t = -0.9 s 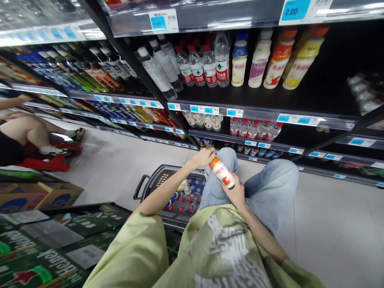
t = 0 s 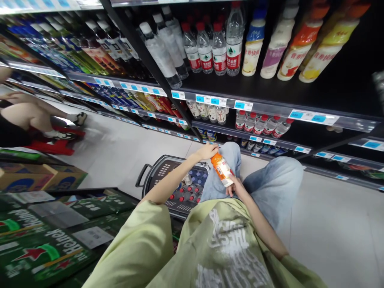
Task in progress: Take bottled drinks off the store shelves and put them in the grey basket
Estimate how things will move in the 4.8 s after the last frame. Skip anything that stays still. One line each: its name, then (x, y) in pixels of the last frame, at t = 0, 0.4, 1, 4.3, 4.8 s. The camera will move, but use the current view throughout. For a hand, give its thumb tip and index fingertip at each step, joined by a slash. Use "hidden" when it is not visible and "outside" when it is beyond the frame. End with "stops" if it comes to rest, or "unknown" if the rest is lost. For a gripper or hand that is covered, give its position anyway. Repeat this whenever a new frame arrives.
orange and white drink bottle: (221, 168) (220, 170) (217, 174) (227, 187) (226, 185)
left hand: (217, 148)/(216, 153) (214, 151)/(213, 156) (203, 157)/(202, 162) unknown
right hand: (229, 174)/(224, 187) (220, 184)/(224, 185) (220, 185)/(226, 174) (225, 188)/(229, 178) (224, 186)/(228, 177)

